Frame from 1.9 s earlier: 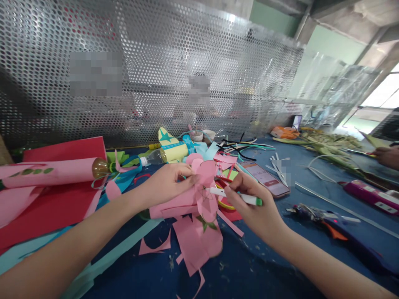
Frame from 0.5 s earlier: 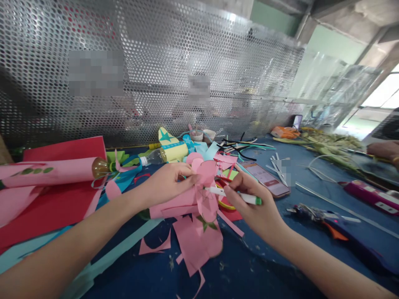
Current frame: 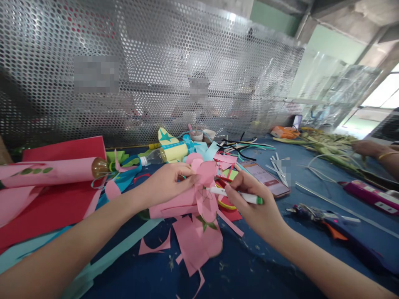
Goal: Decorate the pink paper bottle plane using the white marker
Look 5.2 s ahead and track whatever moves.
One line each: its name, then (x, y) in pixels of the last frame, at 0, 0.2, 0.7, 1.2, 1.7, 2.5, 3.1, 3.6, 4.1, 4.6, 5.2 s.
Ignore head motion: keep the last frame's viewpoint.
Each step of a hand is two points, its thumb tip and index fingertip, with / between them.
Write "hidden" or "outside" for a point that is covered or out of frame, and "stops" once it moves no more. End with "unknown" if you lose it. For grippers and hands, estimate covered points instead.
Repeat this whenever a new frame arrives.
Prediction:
white marker with green end: (235, 195) (235, 195) (236, 194) (235, 210) (231, 205) stops
left hand: (201, 176)/(183, 190) (201, 176)/(184, 190) (202, 176)/(185, 190) (200, 175)/(193, 189) (199, 175)/(190, 190) (200, 175)/(189, 190) (200, 175)/(191, 190) stops
right hand: (227, 187)/(237, 197) (226, 187)/(237, 197) (228, 185)/(239, 198) (222, 202)/(228, 208) (220, 199)/(228, 203) stops

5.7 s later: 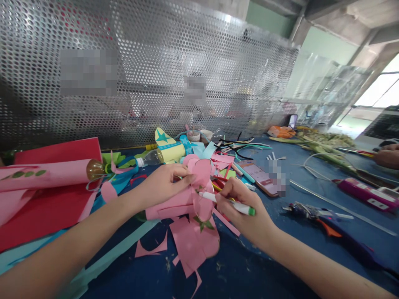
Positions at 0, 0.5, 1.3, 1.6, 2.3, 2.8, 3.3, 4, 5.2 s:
white marker with green end: (227, 203) (226, 201) (227, 201) (227, 201) (227, 200) (228, 202) (228, 202) (228, 202) (235, 192)
right hand: (217, 196)/(227, 203) (217, 196)/(227, 203) (217, 195)/(227, 203) (217, 194)/(227, 203) (218, 194)/(229, 203) (218, 195)/(228, 204) (217, 196)/(228, 204) (218, 195)/(230, 205) (223, 184)/(237, 192)

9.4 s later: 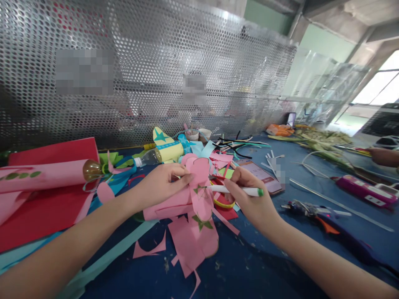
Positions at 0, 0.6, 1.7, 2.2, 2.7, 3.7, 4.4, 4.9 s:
white marker with green end: (234, 190) (235, 191) (234, 192) (234, 192) (234, 191) (233, 191) (232, 201) (230, 197)
right hand: (223, 181)/(236, 190) (224, 182)/(237, 190) (222, 183)/(237, 192) (222, 183)/(236, 191) (222, 182)/(236, 191) (222, 183)/(235, 191) (220, 190)/(233, 201) (218, 186)/(230, 196)

